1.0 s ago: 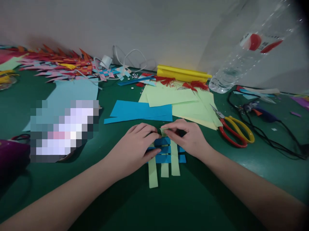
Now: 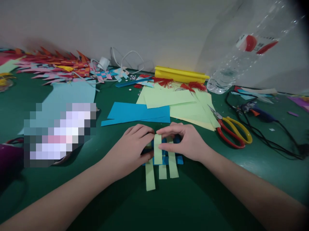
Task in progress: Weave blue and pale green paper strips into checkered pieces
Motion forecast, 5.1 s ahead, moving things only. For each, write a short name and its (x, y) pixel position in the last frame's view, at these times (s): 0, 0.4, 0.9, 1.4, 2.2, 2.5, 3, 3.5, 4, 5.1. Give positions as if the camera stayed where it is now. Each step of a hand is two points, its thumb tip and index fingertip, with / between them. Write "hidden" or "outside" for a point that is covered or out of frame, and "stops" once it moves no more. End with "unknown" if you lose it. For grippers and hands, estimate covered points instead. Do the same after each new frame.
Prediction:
left hand: (149, 150)/(155, 142) (155, 150)/(156, 137) (157, 150)/(157, 142) (156, 150)/(156, 142) (155, 149)/(156, 144) (155, 149)/(156, 145) (155, 148)/(156, 143) (153, 144)/(159, 138) (153, 144)/(161, 129) (154, 143)/(156, 135)
right hand: (160, 148)/(156, 135) (163, 134)/(164, 128) (168, 125)/(168, 124) (168, 126)/(169, 123) (167, 128)/(167, 125) (166, 130)/(165, 128) (165, 134)/(163, 134) (162, 138)/(161, 139) (165, 136)/(161, 136) (164, 134)/(158, 133)

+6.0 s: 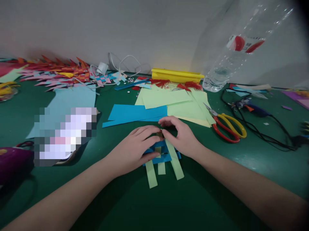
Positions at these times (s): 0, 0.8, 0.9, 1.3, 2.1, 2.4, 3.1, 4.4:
right hand: (164, 130)/(158, 122) (166, 166)/(166, 164) (165, 168)/(166, 166) (166, 161)/(169, 162) (164, 168)/(167, 165) (164, 166)/(168, 165) (164, 165)/(169, 166) (163, 163)/(165, 161)

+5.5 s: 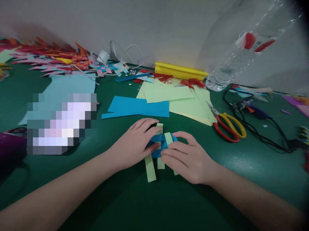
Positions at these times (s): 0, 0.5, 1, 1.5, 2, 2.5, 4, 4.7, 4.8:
left hand: (158, 143)/(163, 132) (155, 140)/(164, 130) (157, 141)/(164, 128) (156, 141)/(166, 126) (158, 141)/(167, 128) (155, 138)/(165, 126) stops
right hand: (166, 161)/(163, 160) (166, 164)/(163, 161) (166, 168)/(163, 163) (165, 167)/(164, 162) (166, 166)/(164, 162) (166, 166)/(164, 161) (166, 162)/(162, 160) stops

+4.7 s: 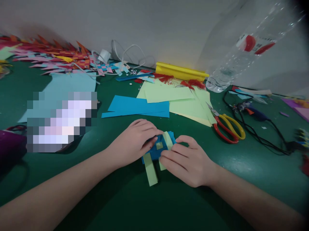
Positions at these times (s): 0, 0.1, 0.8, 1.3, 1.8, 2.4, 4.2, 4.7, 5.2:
blue and pale green woven paper piece: (159, 148) (159, 148) (161, 152) (163, 152) (161, 153) (162, 149) (164, 138) stops
left hand: (155, 139)/(164, 135) (155, 138)/(164, 134) (160, 144)/(160, 133) (162, 143)/(161, 136) (163, 143)/(161, 140) (159, 137)/(163, 132) unknown
right hand: (165, 161)/(162, 161) (164, 163)/(163, 162) (167, 142)/(163, 132) (169, 147)/(165, 136) (172, 144)/(166, 136) (175, 141)/(169, 137) (176, 131)/(170, 130) (175, 130)/(170, 128) (174, 125)/(170, 123)

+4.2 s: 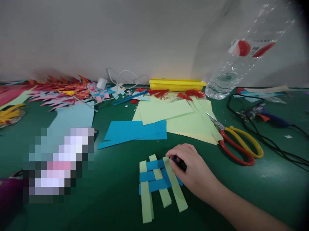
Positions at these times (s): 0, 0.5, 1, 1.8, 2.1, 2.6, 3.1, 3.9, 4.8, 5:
blue and pale green woven paper piece: (158, 177) (158, 177) (158, 177) (157, 166) (156, 168) (156, 168) (154, 167) stops
right hand: (173, 159)/(166, 158) (172, 158)/(167, 155) (171, 153)/(167, 150) (169, 152)/(165, 149) stops

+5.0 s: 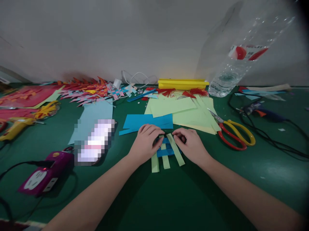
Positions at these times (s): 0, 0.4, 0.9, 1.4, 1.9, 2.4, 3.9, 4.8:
blue and pale green woven paper piece: (164, 148) (167, 151) (168, 153) (166, 149) (164, 149) (165, 149) (168, 153) (169, 153)
left hand: (163, 138)/(165, 136) (169, 147)/(169, 149) (171, 146)/(175, 143) (167, 139)/(169, 141) (164, 137)/(167, 138) (162, 141)/(163, 137) (170, 152)/(166, 148) (171, 157)/(166, 148)
right hand: (175, 137)/(173, 137) (179, 138)/(175, 136) (180, 139)/(174, 137) (180, 131)/(176, 135) (170, 144)/(172, 143) (171, 139)/(173, 139) (173, 138)/(174, 134) (173, 137)/(173, 135)

